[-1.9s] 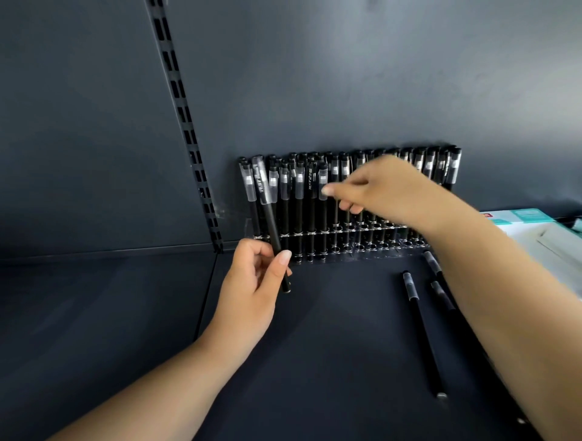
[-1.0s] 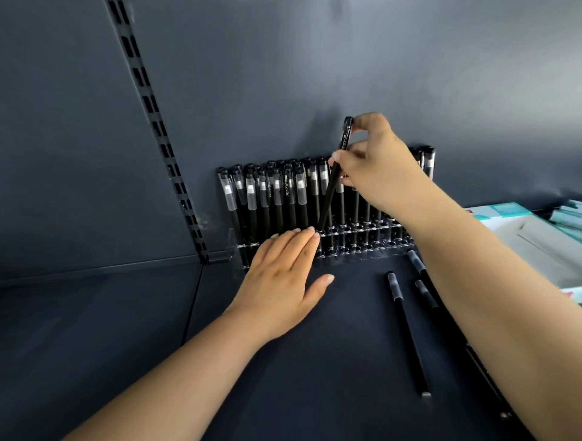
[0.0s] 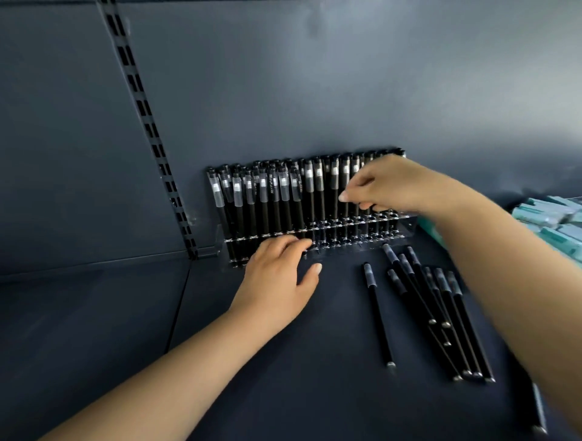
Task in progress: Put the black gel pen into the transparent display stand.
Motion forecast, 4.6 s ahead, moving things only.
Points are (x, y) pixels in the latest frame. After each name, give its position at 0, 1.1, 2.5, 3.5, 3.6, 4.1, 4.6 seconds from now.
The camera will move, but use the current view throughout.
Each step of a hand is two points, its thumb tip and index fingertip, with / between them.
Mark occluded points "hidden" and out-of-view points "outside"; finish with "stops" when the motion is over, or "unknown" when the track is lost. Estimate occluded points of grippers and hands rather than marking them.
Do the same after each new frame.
black gel pen: hidden hidden (380, 231) (320, 194) (317, 197) (314, 204) (314, 204)
black gel pen: hidden (363, 326) (318, 274) (281, 226) (281, 225) (287, 231) (295, 229)
black gel pen: (379, 315) (369, 322) (316, 288) (273, 230) (273, 229) (279, 238) (285, 235)
left hand: (323, 254)/(311, 231) (392, 302)/(363, 298) (326, 263)/(333, 263) (288, 234)/(298, 221) (289, 232)/(298, 219) (287, 236)/(294, 238) (294, 237)/(304, 226)
right hand: (333, 193)/(342, 202) (406, 276)/(391, 266) (369, 215)/(367, 202) (318, 191)/(324, 200) (315, 196)/(313, 194) (311, 198)/(312, 207) (285, 203)/(294, 217)

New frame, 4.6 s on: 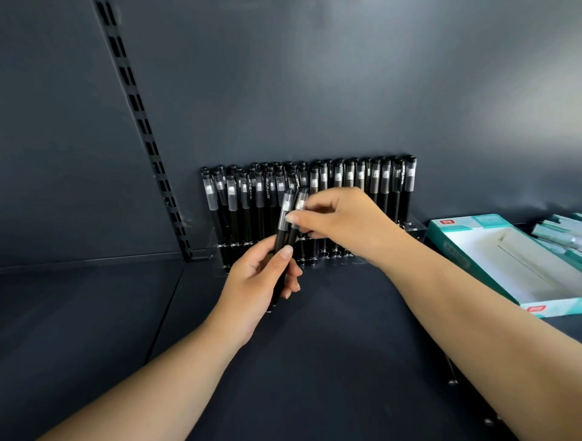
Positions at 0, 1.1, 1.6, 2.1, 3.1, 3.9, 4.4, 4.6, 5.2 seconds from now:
black gel pen: (291, 239) (348, 177) (330, 207) (325, 213) stops
black gel pen: (279, 246) (266, 232) (271, 242) (287, 243) (363, 165) (337, 213) stops
left hand: (289, 247)/(301, 236) (272, 245)/(286, 235) (285, 253)/(283, 244) (295, 256)/(295, 248) (329, 284)/(303, 222) (338, 275)/(309, 243) (462, 313)/(384, 281) (461, 328)/(394, 313) (443, 320)/(408, 320)
right hand: (282, 211)/(291, 226) (351, 158)/(339, 148) (324, 193)/(331, 185) (321, 183)/(337, 201) (359, 140)/(366, 145) (364, 180)/(374, 190) (469, 279)/(456, 279) (463, 299)/(444, 288) (460, 311)/(435, 300)

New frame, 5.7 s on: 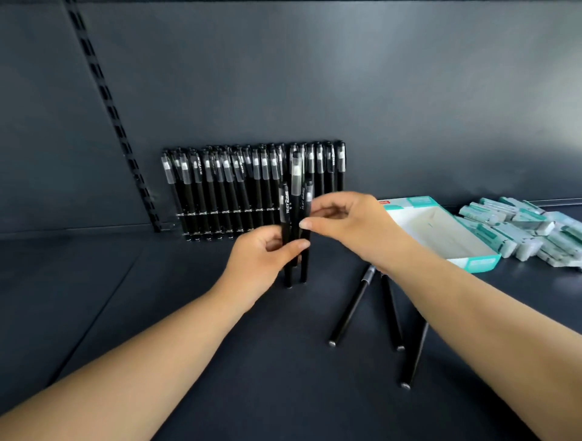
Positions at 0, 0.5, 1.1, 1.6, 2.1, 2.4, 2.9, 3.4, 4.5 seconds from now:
black gel pen: (306, 233) (315, 187) (304, 156) (297, 175) (289, 189) stops
black gel pen: (286, 236) (258, 217) (254, 204) (261, 204) (264, 200) (271, 199) (273, 198) (313, 156) (301, 188)
black gel pen: (296, 209) (266, 209) (243, 208) (248, 207) (247, 203) (253, 202) (256, 200) (242, 192) (256, 195)
left hand: (307, 240)/(308, 236) (280, 229)/(285, 225) (265, 220)/(262, 216) (265, 223)/(267, 217) (264, 221)/(267, 212) (271, 223)/(273, 213) (272, 221)/(276, 209) (247, 213)/(257, 203) (265, 220)/(268, 201)
right hand: (295, 221)/(302, 210) (306, 188)/(307, 163) (297, 156)/(295, 147) (291, 177)/(289, 173) (283, 184)/(287, 184) (274, 160)/(278, 168) (264, 182)/(270, 183) (309, 145)/(304, 143) (294, 181)/(302, 185)

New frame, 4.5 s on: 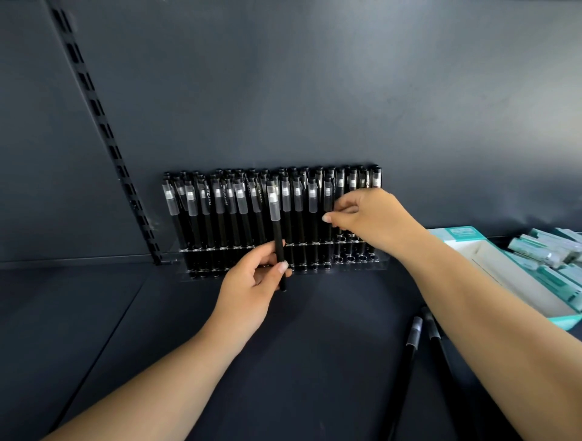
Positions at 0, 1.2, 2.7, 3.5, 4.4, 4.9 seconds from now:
black gel pen: (277, 235) (356, 184) (342, 217) stops
black gel pen: (496, 430) (496, 430) (483, 429) (480, 336) (417, 186) (363, 202)
black gel pen: (446, 373) (446, 373) (446, 373) (375, 330) (317, 267) (320, 240)
black gel pen: (404, 380) (404, 380) (392, 375) (358, 331) (306, 270) (307, 242)
left hand: (286, 261)/(291, 239) (324, 293)/(290, 227) (460, 357)/(379, 320) (373, 305)/(385, 307) (318, 271)/(330, 256) (321, 247)/(322, 234)
right hand: (319, 213)/(330, 218) (344, 159)/(360, 167) (471, 379)/(550, 407) (460, 303)/(455, 287) (400, 184)/(404, 186) (351, 195)/(361, 206)

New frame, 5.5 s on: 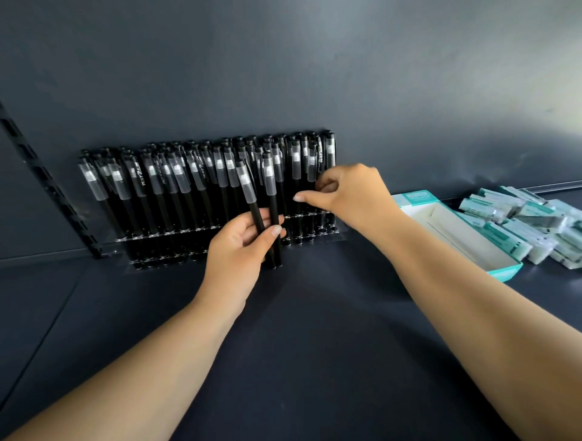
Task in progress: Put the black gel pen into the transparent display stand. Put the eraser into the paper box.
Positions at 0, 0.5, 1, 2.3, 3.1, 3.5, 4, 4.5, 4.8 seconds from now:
black gel pen: (273, 210) (300, 213) (343, 148) (322, 187) stops
black gel pen: (256, 216) (280, 219) (259, 205) (273, 215) (290, 216) (360, 131) (340, 176) (336, 184) (336, 184)
left hand: (278, 222)/(279, 206) (300, 232)/(307, 211) (259, 209)/(277, 195) (280, 222)/(290, 208) (289, 224)/(304, 207) (317, 242)/(298, 195) (312, 257)/(294, 195) (321, 244)/(295, 197) (375, 259)/(375, 228)
right hand: (292, 190)/(311, 187) (290, 198)/(302, 208) (326, 128)/(354, 139) (304, 176)/(330, 186) (281, 196)/(289, 209) (359, 109)/(357, 121) (339, 151)/(345, 162) (341, 177)/(347, 187) (426, 219)/(427, 228)

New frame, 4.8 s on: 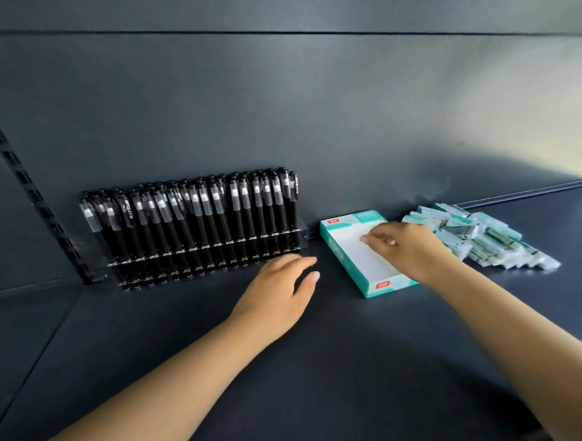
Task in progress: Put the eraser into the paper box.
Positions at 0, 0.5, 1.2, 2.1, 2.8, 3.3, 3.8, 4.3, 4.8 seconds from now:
white eraser in teal sleeve: hidden hidden hidden (496, 235) (366, 339) (369, 325) (326, 222) (333, 220) (334, 217)
white eraser in teal sleeve: hidden hidden hidden (506, 236) (440, 318) (434, 321) (386, 242) (375, 248) (353, 242)
left hand: (319, 265)/(321, 241) (423, 276)/(373, 252) (467, 260)/(439, 218) (547, 255)/(492, 217) (366, 348)/(364, 326) (383, 341)/(374, 315) (330, 226)/(323, 225) (338, 221)/(331, 232) (338, 220)/(337, 226)
right hand: (361, 233)/(366, 240) (445, 243)/(429, 235) (476, 251)/(449, 225) (504, 215)/(484, 224) (434, 332)/(433, 321) (442, 335)/(431, 313) (392, 245)/(383, 233) (383, 253)/(373, 243) (363, 249)/(359, 242)

